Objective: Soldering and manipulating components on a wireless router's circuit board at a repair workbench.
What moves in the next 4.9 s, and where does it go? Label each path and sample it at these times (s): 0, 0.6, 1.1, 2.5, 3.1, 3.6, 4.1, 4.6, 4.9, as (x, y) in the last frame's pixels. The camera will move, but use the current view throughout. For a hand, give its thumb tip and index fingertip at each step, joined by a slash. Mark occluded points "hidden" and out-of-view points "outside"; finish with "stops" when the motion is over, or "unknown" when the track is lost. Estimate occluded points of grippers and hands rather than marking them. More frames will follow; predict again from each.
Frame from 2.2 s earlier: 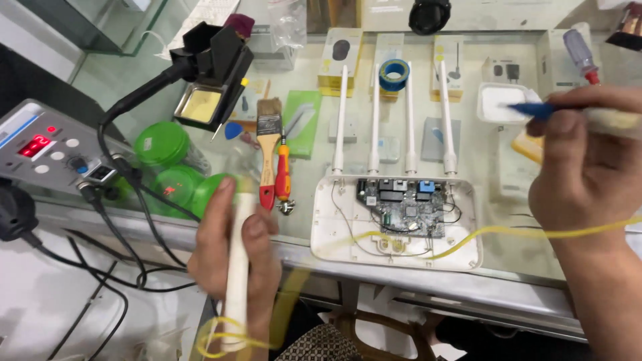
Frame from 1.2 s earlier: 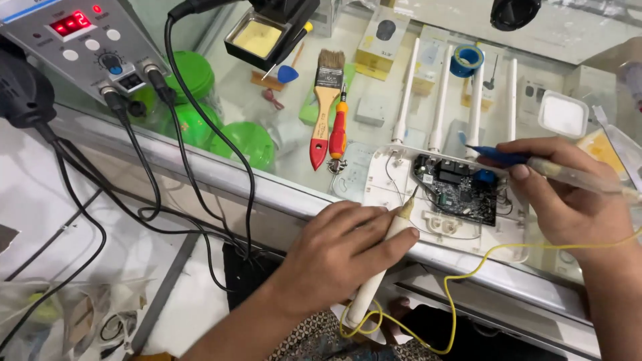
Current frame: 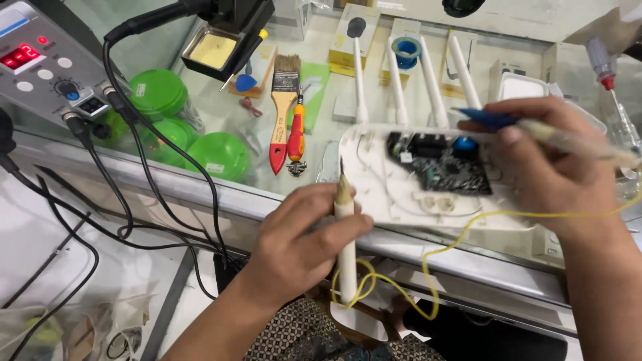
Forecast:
white test probe: (346, 241) (368, 184) (354, 185) (333, 202) (346, 194) (347, 199) stops
clear test probe with blue tip: (547, 134) (622, 94) (625, 101) (527, 162) (526, 163) (536, 165) (543, 228) (541, 221) (538, 220)
opened white router with antennas: (433, 178) (484, 141) (478, 146) (423, 180) (420, 177) stops
left hand: (365, 229)/(365, 219) (388, 166)/(390, 147) (377, 170)/(373, 147) (338, 205)/(361, 178) (337, 188)/(378, 182) (326, 196)/(368, 186) (347, 200)/(370, 185) (346, 207)/(370, 190) (345, 205)/(369, 191)
right hand: (503, 135)/(490, 116) (630, 93)/(600, 72) (610, 94)/(591, 77) (496, 148)/(481, 137) (493, 151)/(477, 139) (506, 158)/(495, 133) (500, 221)/(495, 189) (505, 215)/(491, 185) (498, 215)/(491, 184)

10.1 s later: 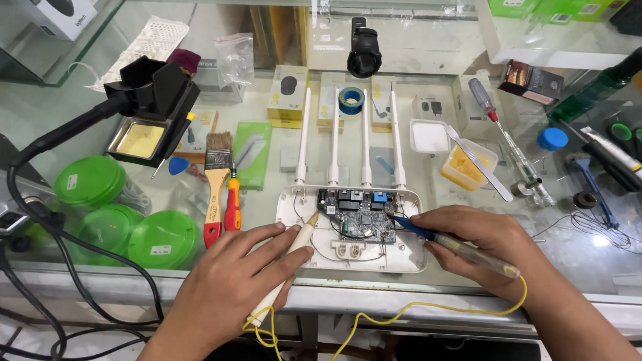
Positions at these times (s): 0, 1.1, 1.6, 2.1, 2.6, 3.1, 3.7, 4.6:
white test probe: (287, 267) (288, 265) (287, 264) (285, 262) (234, 254) (265, 223) (278, 223) (284, 219)
red and yellow screwdriver: (233, 204) (233, 204) (233, 204) (233, 204) (233, 204) (233, 204) (231, 186) (231, 176)
left hand: (269, 269)/(308, 250) (276, 267)/(306, 254) (278, 267)/(305, 251) (278, 274)/(305, 249) (240, 300)/(238, 268) (267, 231)/(265, 207) (270, 229)/(280, 206) (284, 223)/(282, 211)

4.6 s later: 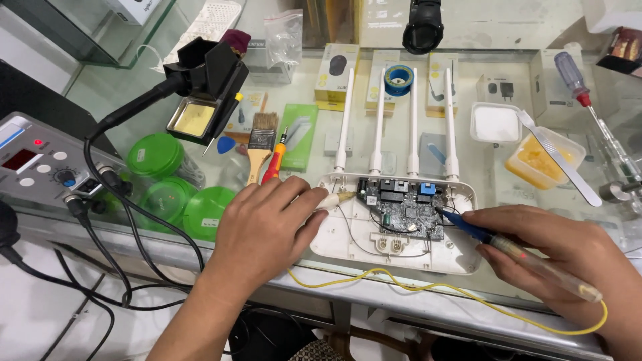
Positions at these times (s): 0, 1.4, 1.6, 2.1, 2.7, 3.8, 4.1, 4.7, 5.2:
white test probe: (323, 205) (323, 202) (324, 202) (317, 187) (320, 188) (326, 186) stops
clear test probe with blue tip: (517, 253) (473, 209) (467, 193) (461, 195) (462, 197) (454, 187) stops
left hand: (322, 208)/(321, 196) (314, 204)/(319, 196) (312, 205)/(318, 196) (281, 184)/(309, 177) (307, 190)/(316, 179) (311, 190)/(330, 158) stops
right hand: (485, 254)/(470, 222) (436, 215)/(419, 199) (441, 205)/(429, 191) (432, 208)/(421, 191) (431, 209)/(420, 196) (423, 202)/(407, 187) stops

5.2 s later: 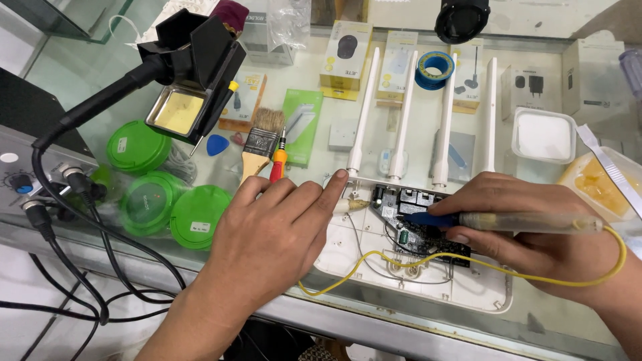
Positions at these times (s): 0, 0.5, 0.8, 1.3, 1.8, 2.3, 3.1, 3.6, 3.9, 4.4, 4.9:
clear test probe with blue tip: (499, 222) (500, 221) (501, 221) (501, 220) (523, 193) (485, 160) (438, 144) (430, 142) (430, 143) stops
right hand: (456, 235)/(436, 210) (458, 234)/(437, 213) (458, 234)/(438, 212) (460, 232)/(439, 212) (485, 205)/(458, 199) (450, 183)/(451, 191) (420, 162)/(416, 176) (411, 163)/(410, 179) (414, 164)/(410, 181) (414, 167)/(413, 185) (411, 169)/(408, 185)

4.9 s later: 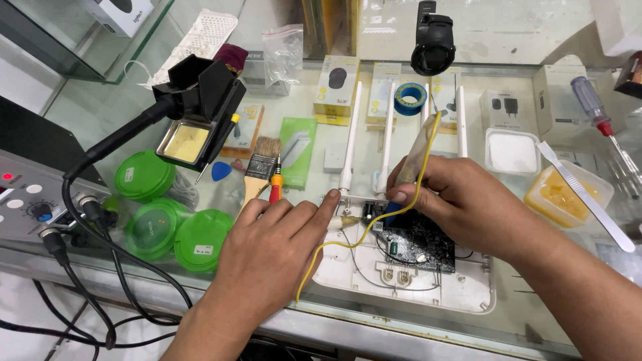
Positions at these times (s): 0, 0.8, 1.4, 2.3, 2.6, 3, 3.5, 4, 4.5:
left hand: (309, 227)/(334, 192) (314, 228)/(335, 193) (315, 227)/(335, 193) (316, 234)/(330, 214) (315, 234)/(328, 214) (317, 231)/(324, 215) stops

